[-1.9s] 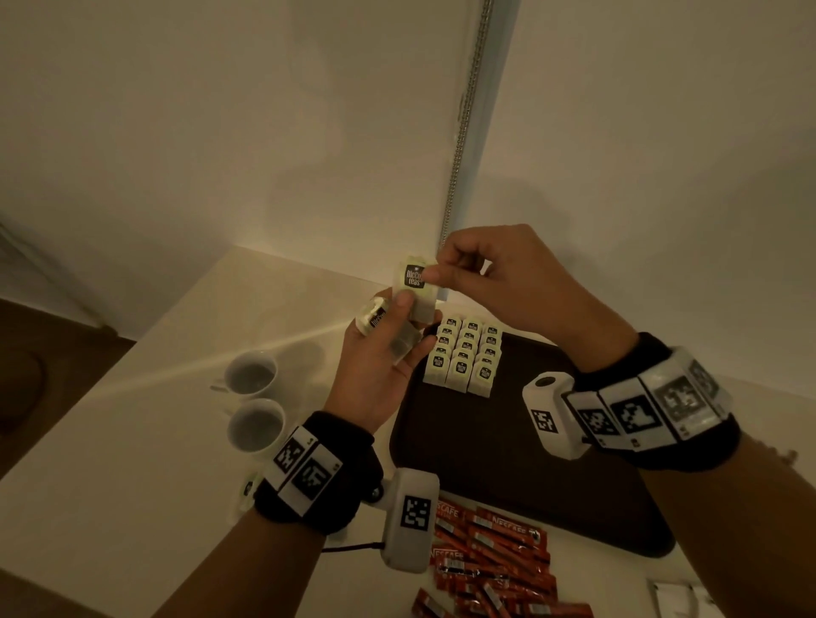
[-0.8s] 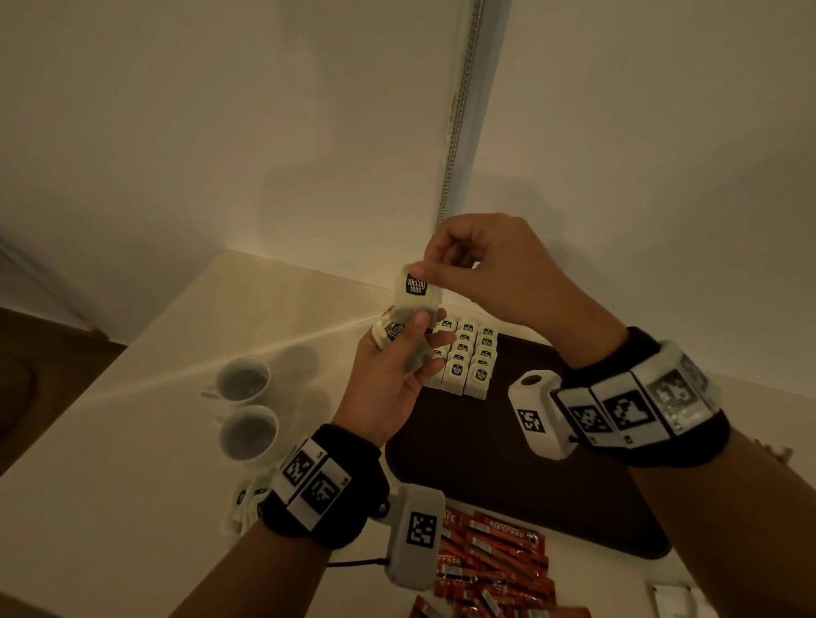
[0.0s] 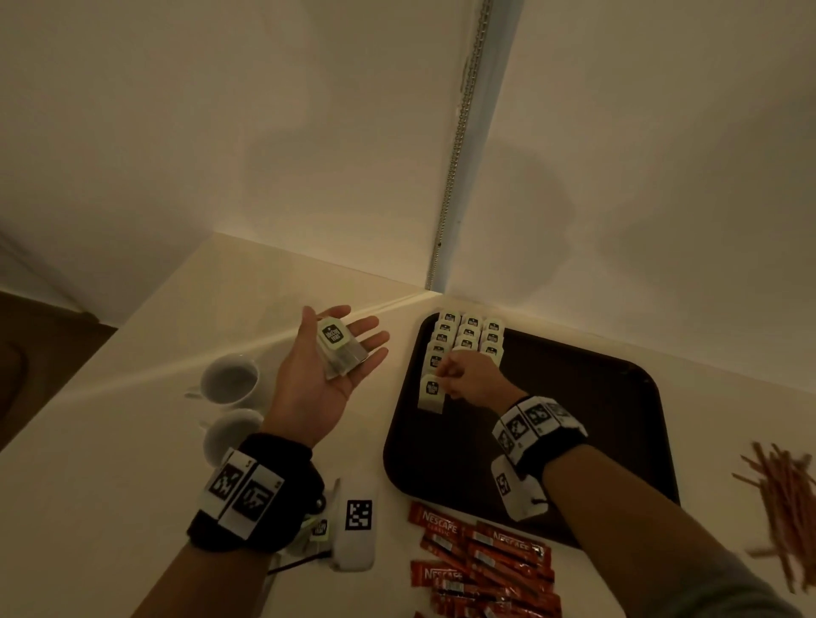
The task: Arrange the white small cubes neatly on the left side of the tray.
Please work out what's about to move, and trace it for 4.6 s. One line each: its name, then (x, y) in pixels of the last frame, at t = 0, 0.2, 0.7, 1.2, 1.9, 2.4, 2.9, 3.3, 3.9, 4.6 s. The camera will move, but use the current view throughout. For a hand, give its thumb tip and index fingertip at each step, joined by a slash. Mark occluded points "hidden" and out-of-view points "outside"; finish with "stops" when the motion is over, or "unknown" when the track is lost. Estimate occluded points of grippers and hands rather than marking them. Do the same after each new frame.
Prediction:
white tea bag with dark label: (338, 342) (337, 344) (352, 354) (390, 308) (392, 272) (403, 274) (454, 362) (457, 390) stops
white tea bag with dark label: hidden hidden hidden hidden (373, 324) (372, 326) (332, 362) (322, 369) (369, 352) (394, 267)
left hand: (307, 303)/(352, 309) (302, 305)/(353, 313) (314, 310)/(382, 329) (370, 296)/(405, 293) (402, 297)/(419, 287) (404, 301)/(413, 295) (315, 314)/(357, 316) (301, 324)/(347, 328) (328, 300)/(396, 306) (428, 300)/(443, 281)
right hand: (439, 380)/(439, 376) (443, 373)/(445, 369) (424, 325)/(429, 327) (394, 290)/(399, 285) (373, 231)/(379, 235) (391, 232)/(399, 237) (462, 347)/(456, 344) (466, 377)/(465, 373) (395, 323)/(393, 315) (395, 224)/(398, 229)

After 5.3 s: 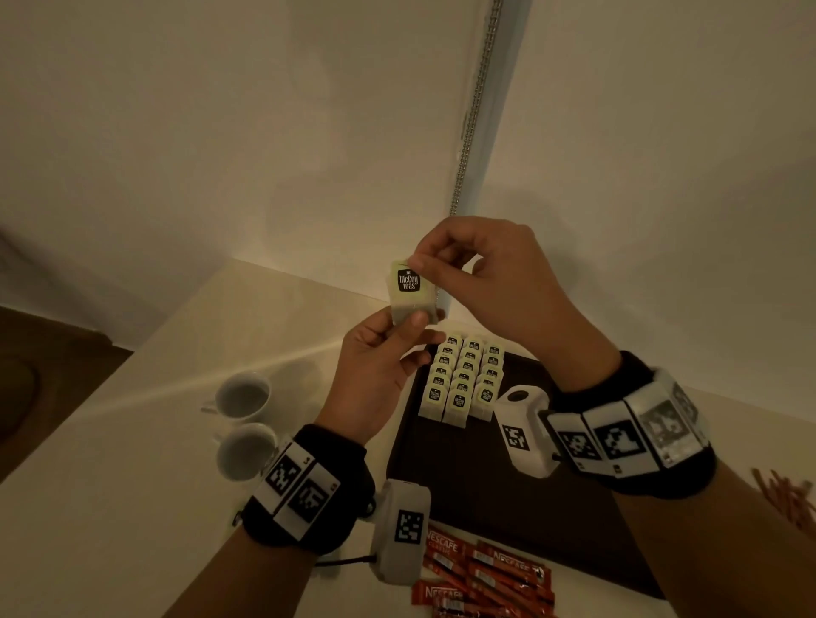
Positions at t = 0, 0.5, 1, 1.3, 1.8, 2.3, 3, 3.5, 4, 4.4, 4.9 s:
white tea bag with dark label: (412, 291) (443, 305) (483, 430) (481, 415) stops
white tea bag with dark label: hidden hidden hidden hidden hidden hidden (307, 465) (362, 416) (411, 345) (428, 330) (435, 331)
white tea bag with dark label: hidden hidden hidden hidden hidden hidden hidden hidden (366, 378) (390, 369) (405, 371)
left hand: (418, 318)/(431, 306) (398, 324)/(407, 304) (303, 490)/(314, 483) (256, 526)/(270, 515) (231, 536)/(249, 530) (206, 609)/(218, 601) (264, 419)/(344, 464) (342, 384)/(382, 401) (390, 348)/(403, 346) (412, 338)/(436, 332) (436, 355)/(451, 340)
right hand: (412, 257)/(417, 260) (453, 280)/(453, 280) (494, 417)/(492, 413) (494, 403)/(494, 402) (381, 450)/(381, 435) (304, 550)/(287, 511) (301, 501)/(287, 464) (357, 422)/(366, 396) (402, 334)/(396, 309) (392, 303)/(398, 287) (400, 289)/(429, 295)

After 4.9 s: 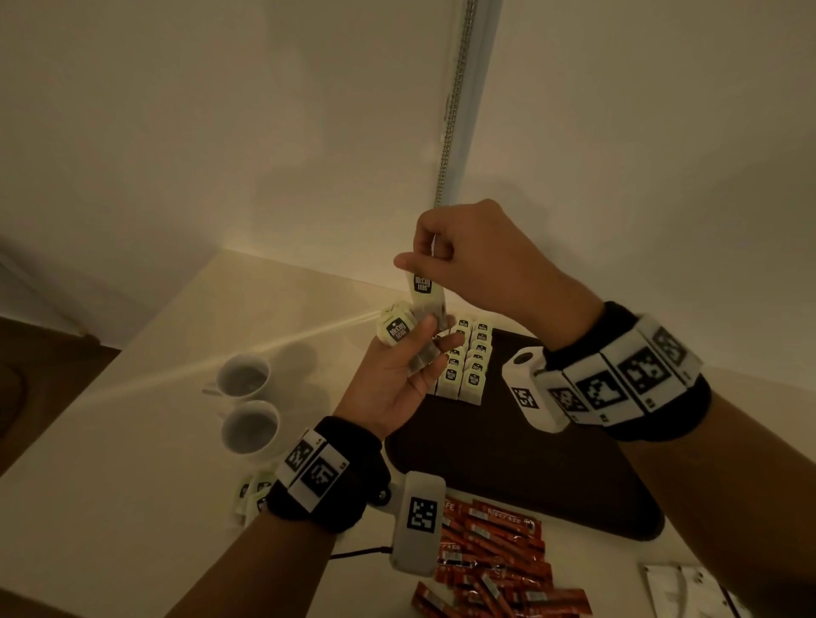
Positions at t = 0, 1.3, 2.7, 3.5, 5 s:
white tea bag with dark label: (426, 293) (420, 305) (412, 300) (424, 390) (425, 378)
white tea bag with dark label: (400, 331) (381, 327) (373, 331) (338, 338) (398, 295)
left hand: (428, 315)/(441, 303) (415, 321)/(416, 309) (398, 324)/(406, 317) (306, 317)/(358, 319) (352, 269)/(417, 284)
right hand: (392, 255)/(419, 260) (419, 287)/(413, 275) (421, 284)/(421, 279) (434, 380)/(434, 377) (393, 298)/(399, 280)

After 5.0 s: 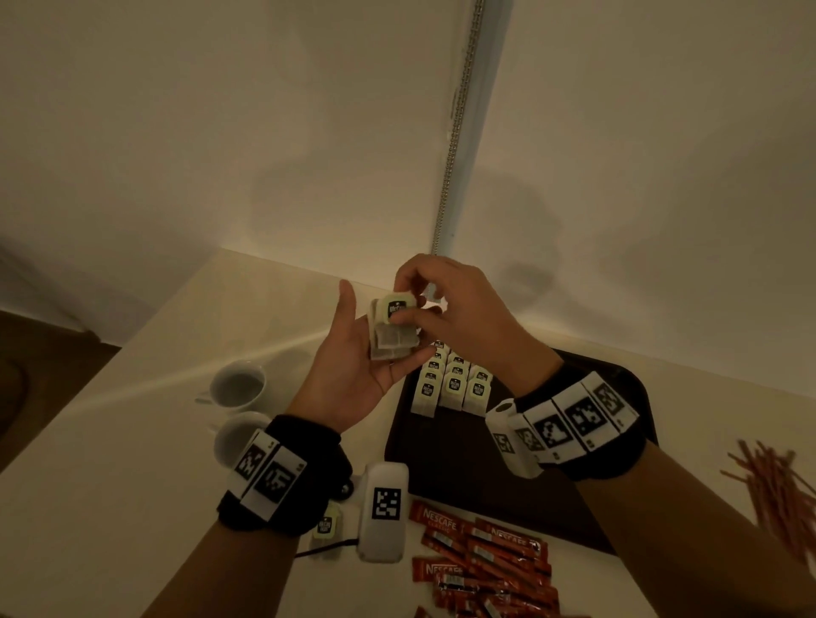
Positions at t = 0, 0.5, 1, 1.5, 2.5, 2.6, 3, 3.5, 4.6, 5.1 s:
white tea bag with dark label: (396, 320) (402, 255) (399, 256) (407, 260) (451, 401) stops
white tea bag with dark label: hidden (373, 300) (368, 308) (387, 317) (329, 353) (329, 352) (349, 353) (392, 288) (427, 284) (428, 287)
left hand: (349, 280)/(419, 296) (412, 278)/(416, 262) (376, 269)/(399, 257) (409, 290)/(424, 279) (292, 311)/(356, 312) (291, 311)/(356, 313) (308, 308)/(378, 314) (400, 290)/(407, 272) (452, 317)/(461, 306) (428, 307)/(444, 295)
right hand: (393, 312)/(400, 293) (391, 228)/(402, 222) (402, 232)/(408, 226) (403, 232)/(408, 227) (462, 388)/(459, 387) (460, 387)/(457, 386) (447, 360)/(452, 360) (393, 258)/(390, 258) (416, 239)/(423, 244) (416, 242)/(422, 250)

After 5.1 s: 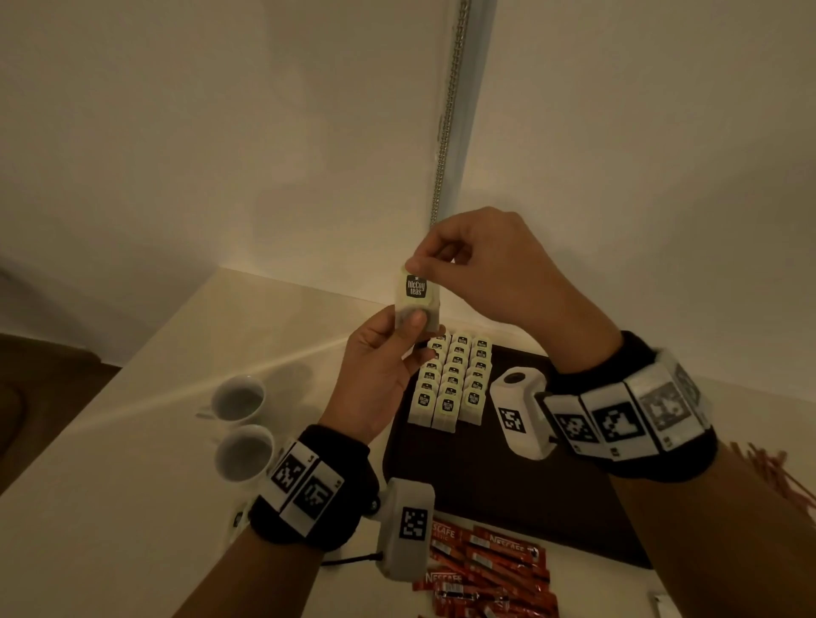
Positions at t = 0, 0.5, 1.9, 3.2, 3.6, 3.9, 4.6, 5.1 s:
white tea bag with dark label: (417, 297) (481, 375) (469, 417) stops
white tea bag with dark label: hidden (329, 539) (313, 550) (352, 512) (381, 342) (436, 302) (414, 294) (402, 292)
white tea bag with dark label: hidden hidden hidden (285, 441) (357, 359) (401, 328) (380, 332) (376, 337)
left hand: (418, 316)/(433, 305) (328, 415)/(344, 407) (305, 502)/(319, 474) (287, 404)/(292, 397) (385, 349)/(390, 319) (435, 316)/(436, 294) (419, 317)/(422, 300) (411, 315)/(416, 300)
right hand: (404, 256)/(411, 264) (489, 361)/(485, 359) (316, 547)/(324, 509) (355, 498)/(353, 485) (394, 309)/(397, 296) (410, 262)/(415, 254) (410, 259)/(409, 269) (409, 260)/(406, 264)

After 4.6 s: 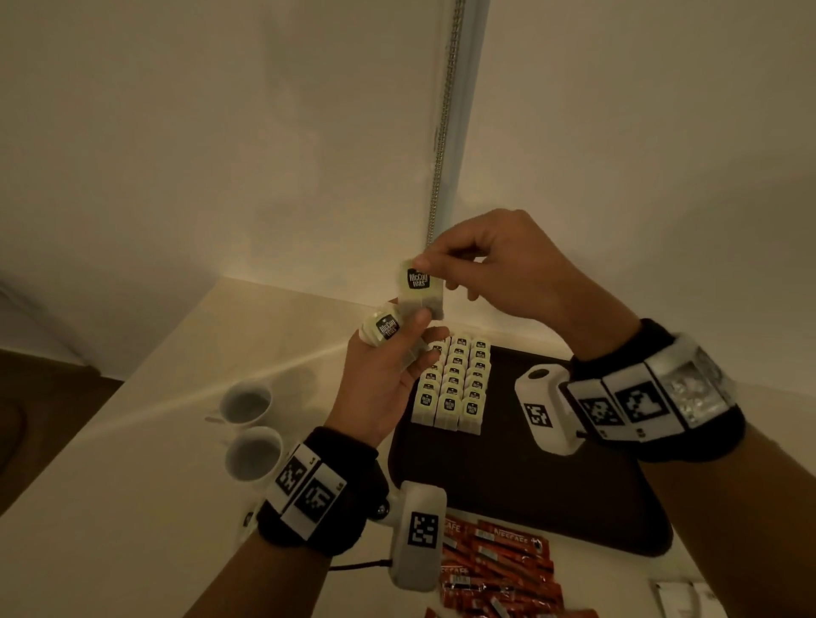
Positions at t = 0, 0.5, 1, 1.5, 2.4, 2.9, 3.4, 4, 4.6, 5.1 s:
white tea bag with dark label: (420, 288) (408, 287) (438, 392) (422, 421) (420, 414) stops
white tea bag with dark label: (386, 327) (382, 332) (342, 351) (333, 363) (376, 334) (377, 306) (381, 301) (391, 303) (449, 417) (446, 425)
white tea bag with dark label: hidden hidden hidden hidden (356, 358) (359, 342) (345, 340) (355, 344) (333, 363) (337, 368)
left hand: (423, 312)/(425, 297) (415, 311)/(419, 298) (324, 314)/(359, 312) (310, 327)/(353, 336) (342, 315)/(387, 317) (397, 331)/(402, 310) (386, 324)/(388, 309) (392, 325)/(392, 317) (317, 321)/(356, 325) (323, 329)/(362, 336)
right hand: (413, 258)/(412, 268) (413, 260)/(410, 264) (447, 378)/(442, 373) (430, 408)/(431, 404) (379, 322)/(379, 314) (359, 278)/(374, 279) (380, 262)/(387, 273) (387, 281)/(383, 276) (455, 405)/(448, 397) (451, 411)/(449, 409)

